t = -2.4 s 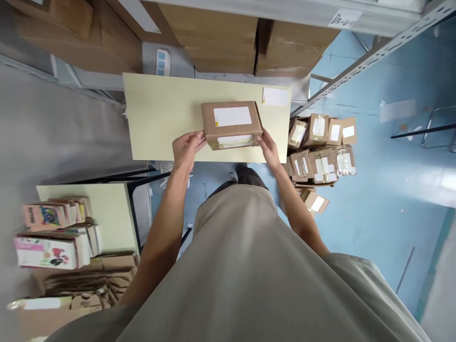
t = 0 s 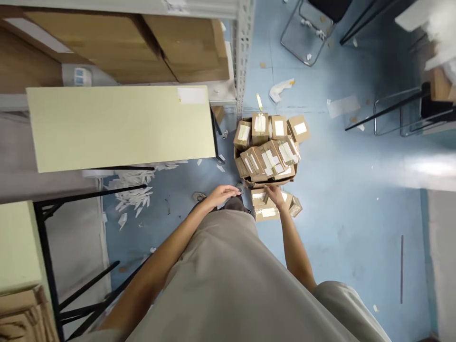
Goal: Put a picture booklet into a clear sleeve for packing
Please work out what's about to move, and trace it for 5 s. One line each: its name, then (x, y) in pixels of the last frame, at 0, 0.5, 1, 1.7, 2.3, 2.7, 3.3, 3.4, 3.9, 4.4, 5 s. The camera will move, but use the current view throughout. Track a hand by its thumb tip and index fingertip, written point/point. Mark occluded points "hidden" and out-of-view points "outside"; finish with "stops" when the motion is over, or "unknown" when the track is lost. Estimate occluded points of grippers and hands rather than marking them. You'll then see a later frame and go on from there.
left hand: (239, 193)/(238, 192) (98, 204)/(119, 202) outside outside outside outside outside outside outside outside outside/(3, 114)
right hand: (263, 184)/(263, 187) (133, 182)/(150, 175) outside outside outside outside outside outside outside outside outside/(35, 114)

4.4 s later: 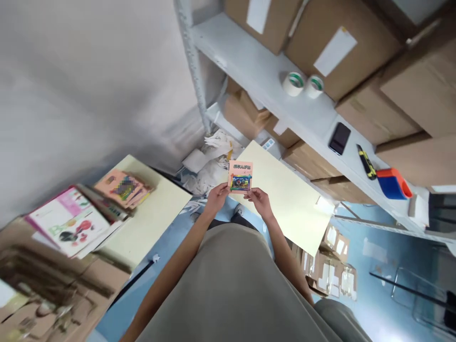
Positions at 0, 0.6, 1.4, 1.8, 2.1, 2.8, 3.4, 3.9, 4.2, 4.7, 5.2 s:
pink picture booklet: (240, 178) (297, 178) (299, 181) (301, 182) (302, 183) (298, 182) (305, 188) (306, 188) (307, 188) (303, 186) (302, 189)
left hand: (232, 186)/(234, 186) (290, 184)/(283, 184) (299, 195)/(293, 194) (292, 188)/(284, 179) (293, 183)/(286, 180) (297, 194)/(292, 190) (297, 186)/(286, 177) (297, 187)/(287, 174) (299, 186)/(287, 176) (294, 186)/(290, 183) (296, 184)/(285, 188)
right hand: (247, 190)/(248, 193) (302, 191)/(293, 193) (293, 188)/(292, 183) (308, 187)/(298, 185) (311, 188)/(300, 185) (299, 188)/(291, 186) (319, 190)/(306, 188) (314, 191)/(306, 186) (314, 192)/(308, 188) (314, 192)/(306, 190) (313, 193)/(303, 196)

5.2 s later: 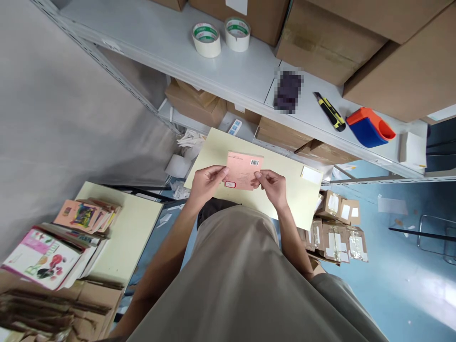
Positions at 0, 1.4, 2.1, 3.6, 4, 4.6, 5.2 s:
pink picture booklet: (243, 171) (245, 176) (243, 177) (216, 150) (214, 150) hidden hidden
left hand: (230, 168)/(228, 175) (235, 181)/(235, 179) (237, 180)/(240, 180) (208, 149)/(208, 147) (211, 151)/(211, 150) (240, 107)/(242, 107) (296, 58)/(298, 57)
right hand: (255, 172)/(253, 177) (259, 177)/(256, 172) (251, 176)/(250, 174) (217, 152)/(221, 152) (214, 149)/(218, 153) (240, 117)/(241, 108) (292, 82)/(289, 76)

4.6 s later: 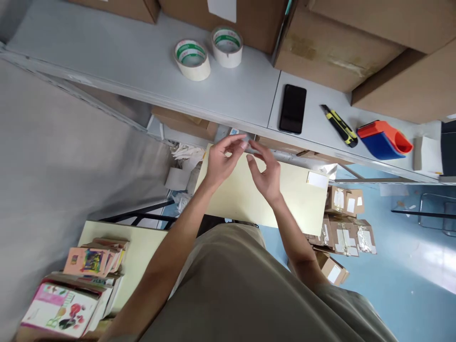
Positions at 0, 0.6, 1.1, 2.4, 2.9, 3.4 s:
left hand: (247, 143)/(247, 137) (315, 96)/(312, 86) (304, 103)/(299, 92) (173, 198)/(173, 197) unknown
right hand: (248, 156)/(247, 142) (300, 100)/(294, 90) (298, 108)/(292, 98) (170, 179)/(170, 180) (198, 181)/(201, 180) (212, 182)/(212, 182)

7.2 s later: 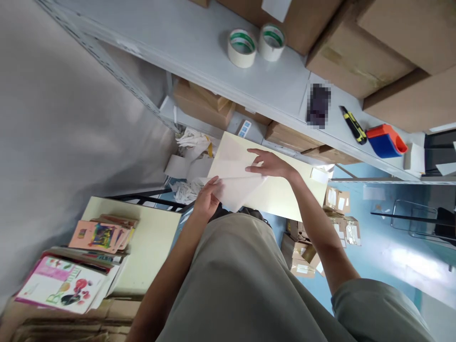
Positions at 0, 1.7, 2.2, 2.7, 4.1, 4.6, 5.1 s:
pink picture booklet: (231, 154) (231, 154) (231, 154) (231, 154) hidden (282, 168) (295, 200)
translucent white wrapping sleeve: (235, 178) (273, 189) (258, 185) (245, 180) (260, 189) (264, 187) (264, 187)
left hand: (221, 183)/(216, 178) (242, 191)/(236, 189) unknown
right hand: (244, 171)/(245, 152) (315, 188)/(313, 187) (272, 196)/(269, 192) (264, 194)/(269, 188) (262, 202)/(270, 195) (284, 197)/(279, 194) (301, 201)/(296, 202)

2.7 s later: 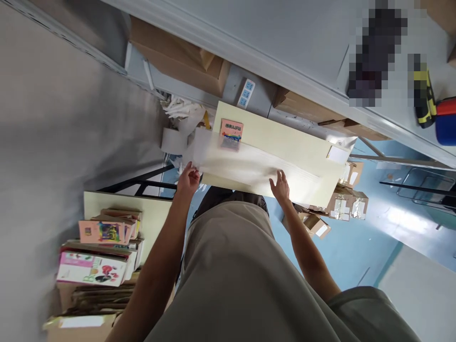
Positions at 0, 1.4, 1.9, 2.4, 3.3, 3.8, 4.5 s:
pink picture booklet: (230, 134) hidden (293, 152) (303, 183) (300, 179) stops
translucent white wrapping sleeve: (249, 166) (266, 174) (270, 172) (270, 172) (272, 171) (265, 171) (260, 168)
right hand: (270, 179)/(276, 170) (268, 187)/(277, 178) (293, 183)/(287, 177) (312, 186)/(304, 185) (319, 192)/(316, 192) (303, 190)/(300, 191) (300, 189)/(296, 189)

